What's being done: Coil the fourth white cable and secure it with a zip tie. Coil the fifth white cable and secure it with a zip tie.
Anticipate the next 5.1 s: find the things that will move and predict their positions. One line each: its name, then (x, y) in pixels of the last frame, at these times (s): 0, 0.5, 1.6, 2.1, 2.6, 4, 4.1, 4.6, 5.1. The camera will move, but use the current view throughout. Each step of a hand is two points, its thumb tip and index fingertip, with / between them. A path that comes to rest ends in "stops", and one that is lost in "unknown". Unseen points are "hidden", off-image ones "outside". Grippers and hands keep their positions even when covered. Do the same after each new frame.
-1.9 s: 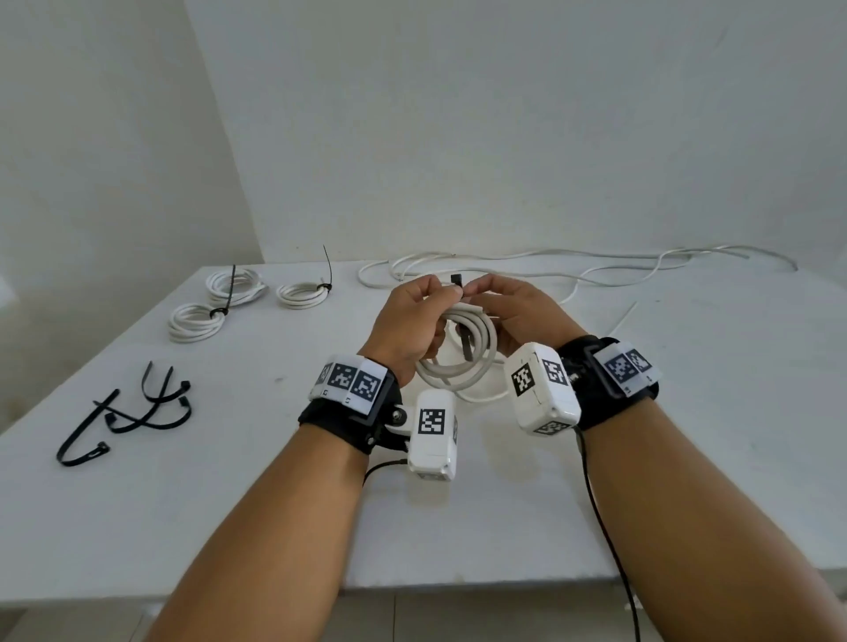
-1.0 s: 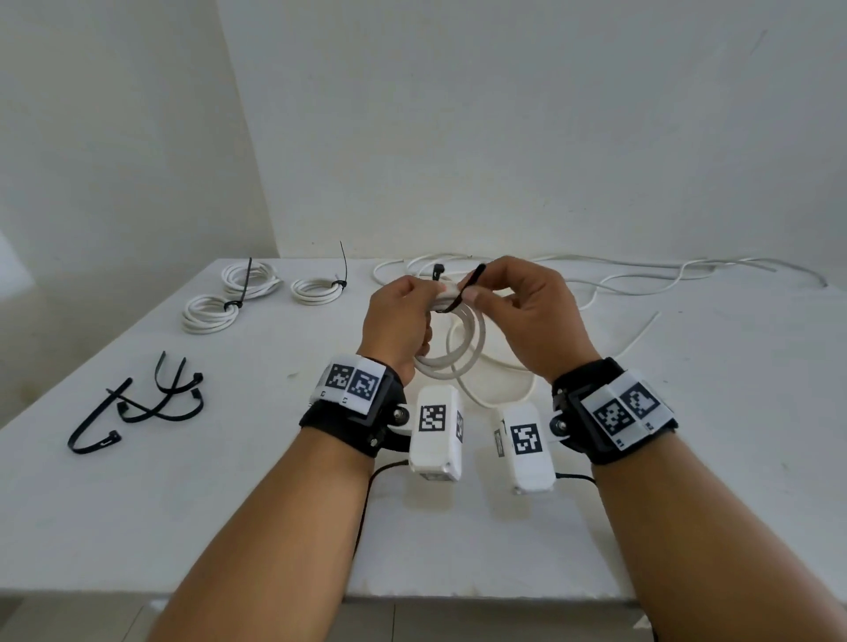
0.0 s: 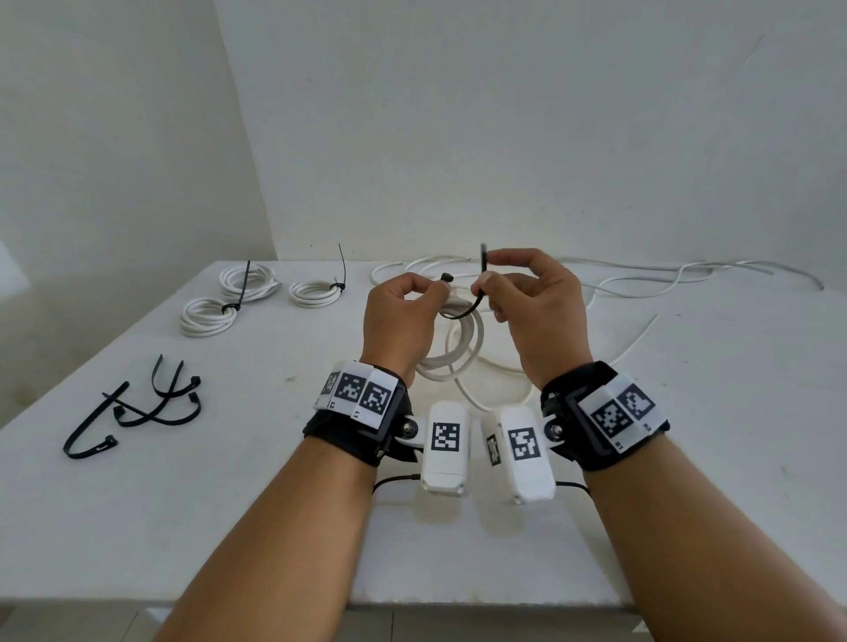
white cable: (453, 344) (452, 346) (480, 356) (478, 365) (408, 348) (299, 321) (302, 320) hidden hidden
black zip tie: (471, 304) (461, 304) (490, 317) (497, 301) (418, 273) (318, 298) (318, 299) hidden hidden
left hand: (444, 283)/(444, 301) (444, 285)/(442, 302) (486, 301)/(491, 310) (470, 298)/(491, 310) (419, 299)/(405, 303) (303, 324)/(302, 313) (306, 327)/(304, 316) (385, 290)/(388, 291) (381, 289)/(395, 282)
right hand: (487, 278)/(489, 263) (475, 288)/(465, 296) (491, 279)/(475, 303) (495, 271)/(486, 294) (416, 256)/(410, 289) (305, 424)/(366, 350) (305, 423)/(366, 350) (317, 421)/(377, 345) (350, 418)/(404, 340)

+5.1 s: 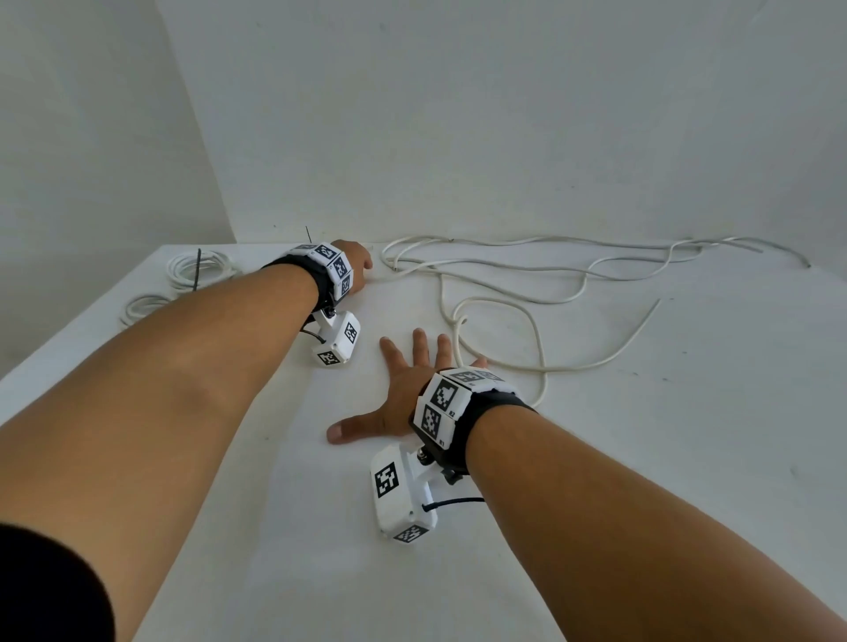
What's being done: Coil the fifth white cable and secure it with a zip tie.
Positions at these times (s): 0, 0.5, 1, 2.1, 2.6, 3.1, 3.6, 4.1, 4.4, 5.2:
white cable: (443, 265) (442, 249) (425, 247) (464, 257) (415, 351) (460, 332) (479, 302) (425, 348) (430, 363) (476, 318)
left hand: (356, 277)/(372, 268) (387, 222)/(383, 229) (354, 202)/(359, 222) (435, 244)/(437, 312) (314, 235)/(335, 262) (438, 320)/(425, 365) (464, 286)/(442, 358) (413, 208)/(418, 258) (426, 253)/(420, 308) (457, 274)/(434, 353)
right hand: (328, 436)/(385, 337) (331, 437)/(386, 338) (361, 392)/(369, 370) (472, 237)/(473, 274) (443, 361)/(447, 362) (453, 341)/(457, 338) (482, 281)/(494, 303) (435, 358)/(434, 386) (445, 369)/(437, 374) (489, 279)/(481, 309)

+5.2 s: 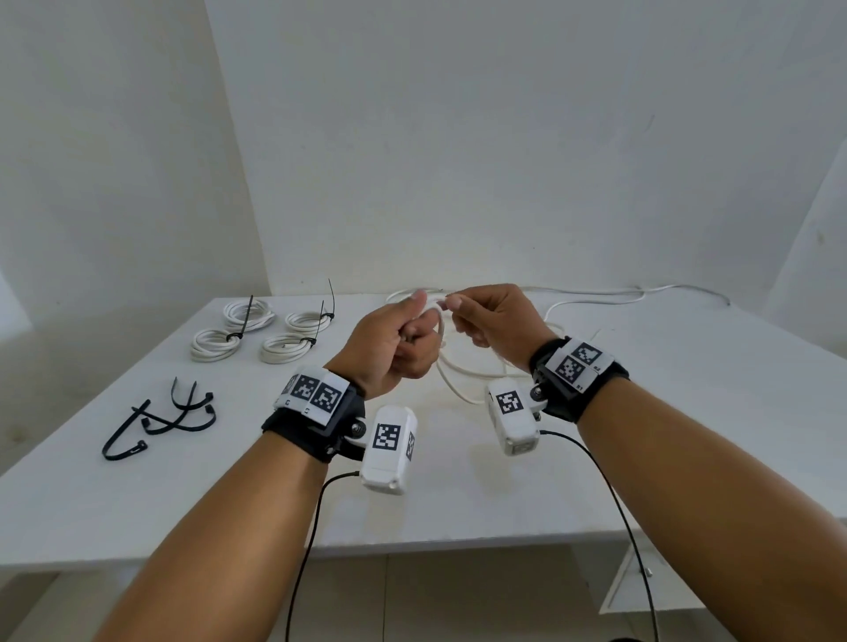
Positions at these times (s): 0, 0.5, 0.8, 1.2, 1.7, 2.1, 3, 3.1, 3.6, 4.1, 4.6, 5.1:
white cable: (437, 318) (407, 343) (414, 356) (436, 344) (441, 329) (442, 309) (396, 372) (407, 371) (414, 346) (425, 325) (415, 345) (370, 354)
left hand: (422, 289)/(409, 331) (392, 260)/(402, 294) (409, 288)/(405, 322) (431, 314)/(420, 361) (452, 322)/(416, 356) (424, 272)/(419, 317) (403, 300)/(391, 339) (406, 329)/(393, 360) (427, 317)/(407, 361) (409, 296)/(386, 338) (420, 294)/(401, 348) (356, 313)/(363, 320)
right hand: (447, 298)/(441, 315) (411, 356)/(422, 372) (423, 359)/(420, 366) (436, 347)/(436, 350) (442, 322)/(444, 319) (460, 301)/(448, 318) (403, 373)/(396, 372) (408, 373)/(403, 372) (429, 323)/(435, 320) (433, 323)/(421, 299) (429, 327)/(416, 310) (387, 335)/(366, 310)

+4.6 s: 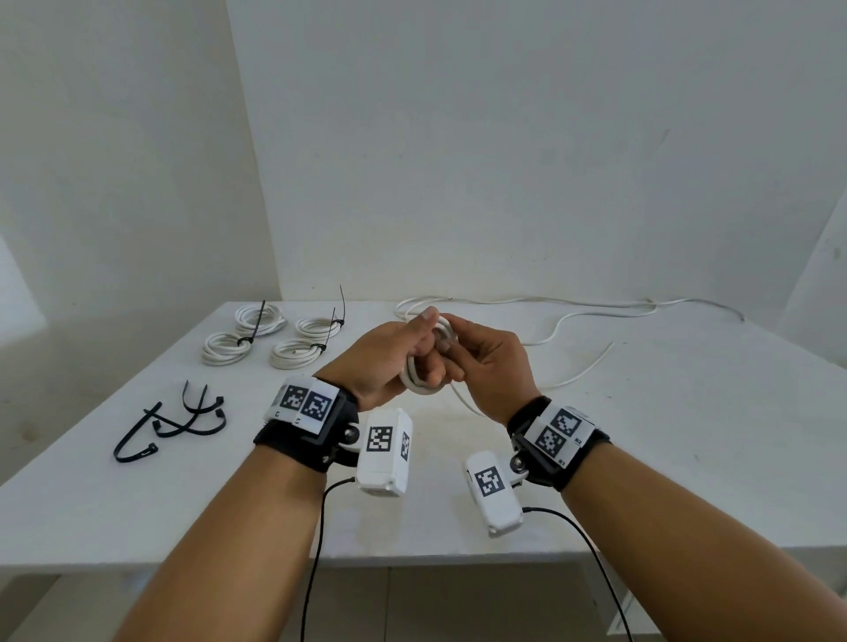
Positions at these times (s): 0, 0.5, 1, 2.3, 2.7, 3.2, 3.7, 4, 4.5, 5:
white cable: (429, 355) (382, 362) (228, 378) (322, 369) (415, 364) (423, 380) (424, 388) (404, 375) (413, 383) (426, 389)
black zip tie: (192, 430) (192, 430) hidden (384, 387) (439, 345) (439, 354) (428, 379) (397, 347) (411, 351) (433, 345)
left hand: (435, 304)/(415, 358) (369, 321)/(377, 329) (218, 340)/(213, 352) (317, 324)/(307, 337) (408, 325)/(400, 340) (420, 338)/(418, 349) (422, 348)/(430, 352) (396, 343)/(396, 350) (403, 351)/(404, 362) (423, 351)/(431, 356)
right hand: (442, 337)/(430, 320) (400, 344)/(380, 319) (252, 360)/(243, 359) (393, 373)/(393, 375) (438, 351)/(449, 344) (444, 349)/(452, 346) (427, 363)/(428, 366) (424, 358)/(419, 345) (414, 352)/(414, 348) (432, 342)/(435, 347)

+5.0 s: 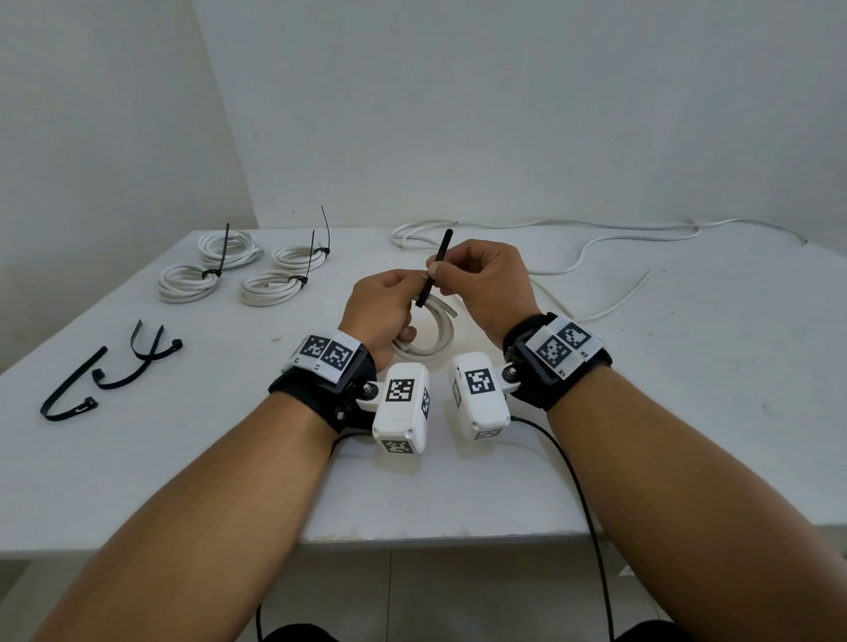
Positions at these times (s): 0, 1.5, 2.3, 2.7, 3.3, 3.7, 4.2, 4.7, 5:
white cable: (426, 327) (414, 321) (423, 326) (446, 320) (440, 325) (423, 308) (352, 257) (375, 259) hidden
black zip tie: (434, 270) (421, 294) (434, 292) (456, 278) (465, 259) (435, 276) (355, 225) (379, 225) (382, 226)
left hand: (423, 280)/(432, 287) (411, 278)/(413, 279) (429, 274)/(429, 280) (443, 274)/(443, 285) (455, 282)/(433, 295) (433, 286)/(423, 279) (343, 233)/(357, 225) (370, 247)/(373, 245) (373, 254)/(378, 257)
right hand: (433, 268)/(438, 275) (430, 286)/(432, 300) (432, 251)/(446, 280) (469, 235)/(475, 259) (458, 238)/(447, 265) (454, 237)/(432, 271) (381, 342)/(423, 296) (385, 351)/(422, 294) (389, 350)/(423, 293)

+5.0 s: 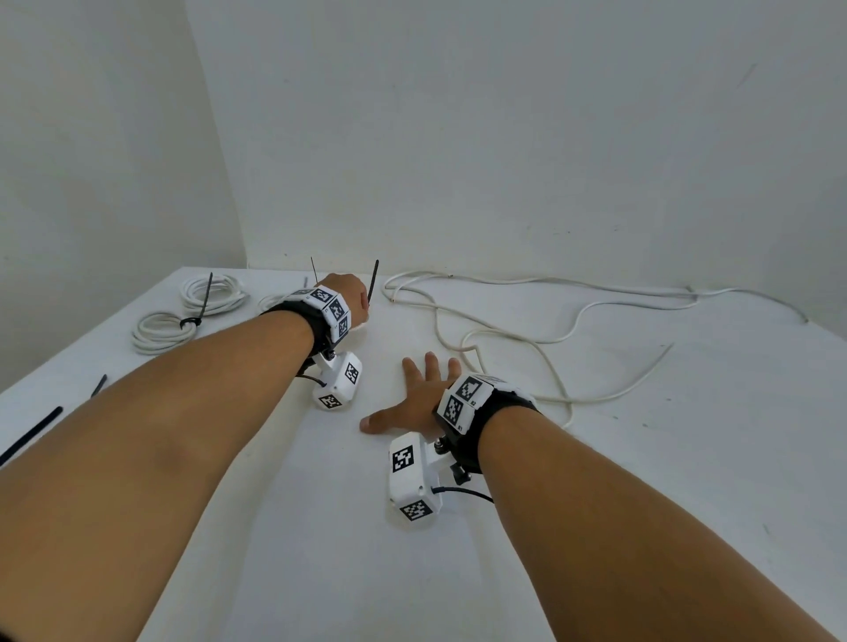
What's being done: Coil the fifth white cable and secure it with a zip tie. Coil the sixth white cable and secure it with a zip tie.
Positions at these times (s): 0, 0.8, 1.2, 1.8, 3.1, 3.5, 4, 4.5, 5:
white cable: (556, 279) (556, 279) (494, 280) (415, 288) (399, 363) (420, 355) (448, 323) (426, 325) (421, 370)
left hand: (361, 311)/(366, 314) (399, 295)/(392, 292) (396, 287)/(407, 297) (384, 295)/(394, 312) (362, 272)/(365, 317) (408, 369)/(391, 415) (420, 324)/(401, 395) (367, 232)/(375, 280) (413, 319)/(400, 363)
right hand: (366, 426)/(409, 359) (382, 438)/(409, 359) (387, 435)/(411, 359) (432, 316)/(420, 318) (395, 385)/(394, 390) (426, 377)/(435, 372) (446, 324)/(454, 363) (431, 346)/(447, 371) (433, 395)/(430, 397)

